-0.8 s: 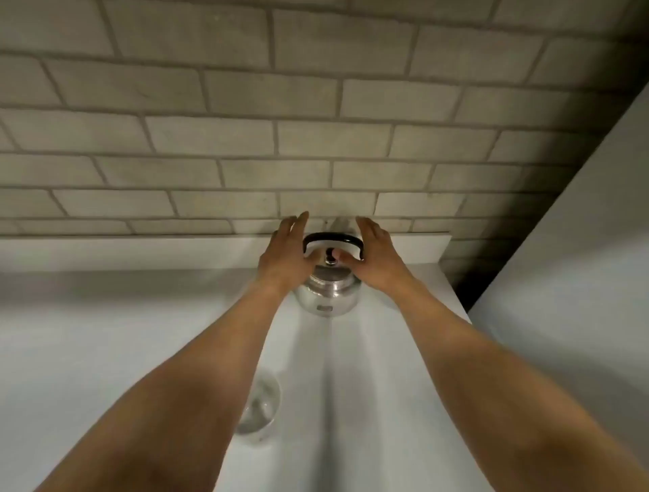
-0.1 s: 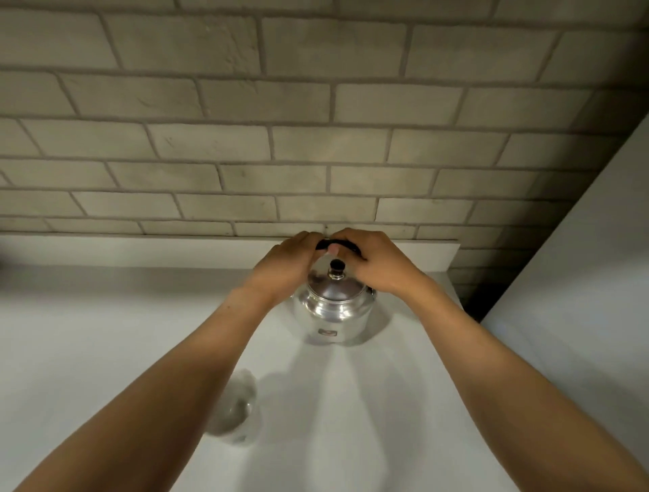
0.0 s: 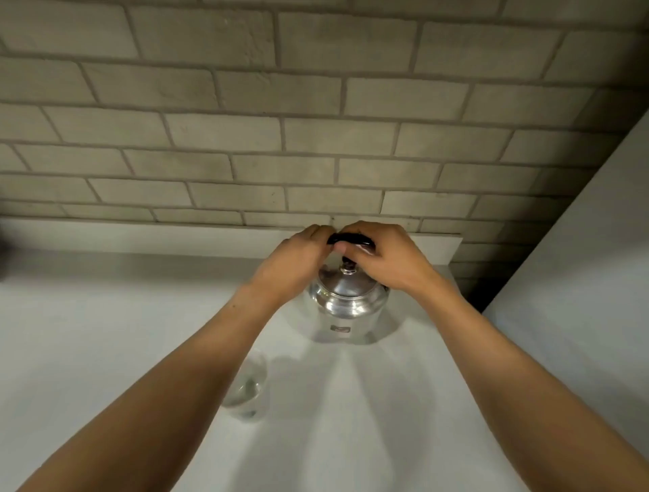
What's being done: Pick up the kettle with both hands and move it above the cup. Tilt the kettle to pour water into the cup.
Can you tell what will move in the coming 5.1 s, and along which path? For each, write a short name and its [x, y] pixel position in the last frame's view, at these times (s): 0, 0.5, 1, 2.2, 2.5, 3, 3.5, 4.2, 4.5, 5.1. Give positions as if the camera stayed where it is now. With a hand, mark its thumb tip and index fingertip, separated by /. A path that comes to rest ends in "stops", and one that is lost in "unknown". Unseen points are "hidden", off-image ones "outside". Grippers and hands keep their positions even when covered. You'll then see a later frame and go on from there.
silver metal kettle with black handle: [347, 296] [360, 390] [357, 426] [354, 390] [358, 387] [369, 389] [371, 385] [367, 384] stops
left hand: [330, 245]/[332, 239] [348, 401]/[340, 354] [344, 439]/[333, 385] [317, 404]/[305, 359] [323, 402]/[309, 358] [328, 402]/[313, 356] [327, 400]/[314, 355] [321, 396]/[308, 352] [320, 397]/[307, 353] [317, 401]/[306, 356]
right hand: [340, 241]/[334, 238] [340, 313]/[336, 309] [318, 350]/[318, 339] [227, 343]/[242, 335] [227, 342]/[248, 332] [230, 341]/[251, 329] [227, 341]/[244, 328] [221, 340]/[238, 330] [219, 341]/[236, 330] [214, 346]/[237, 336]

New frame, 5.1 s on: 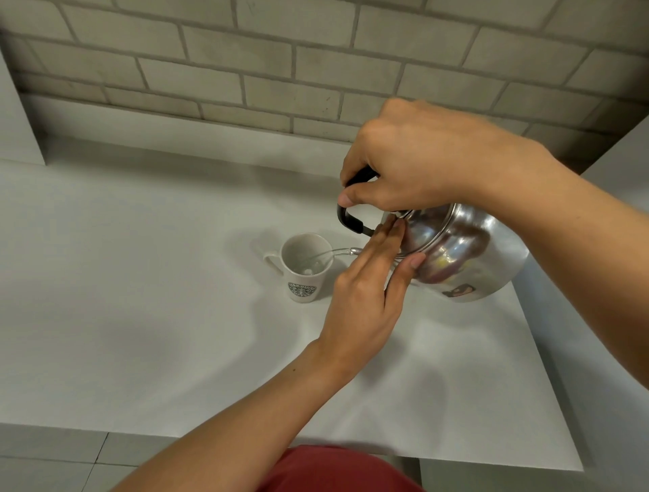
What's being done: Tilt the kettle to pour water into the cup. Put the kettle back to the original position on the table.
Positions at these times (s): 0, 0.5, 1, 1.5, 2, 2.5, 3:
silver metal kettle with black handle: [453, 242] [449, 244] [428, 257] [428, 260] [402, 216] [371, 173] [384, 173]
left hand: [408, 254]/[397, 221] [405, 255]/[394, 221] [398, 264]/[390, 232] [403, 211]/[399, 171] [377, 163]/[386, 148] [354, 129]/[364, 122] [369, 130]/[378, 120]
right hand: [334, 193]/[346, 193] [334, 194]/[345, 196] [356, 189]/[354, 187] [430, 189]/[427, 177] [434, 162]/[423, 154] [408, 146]/[403, 140] [424, 151]/[419, 147]

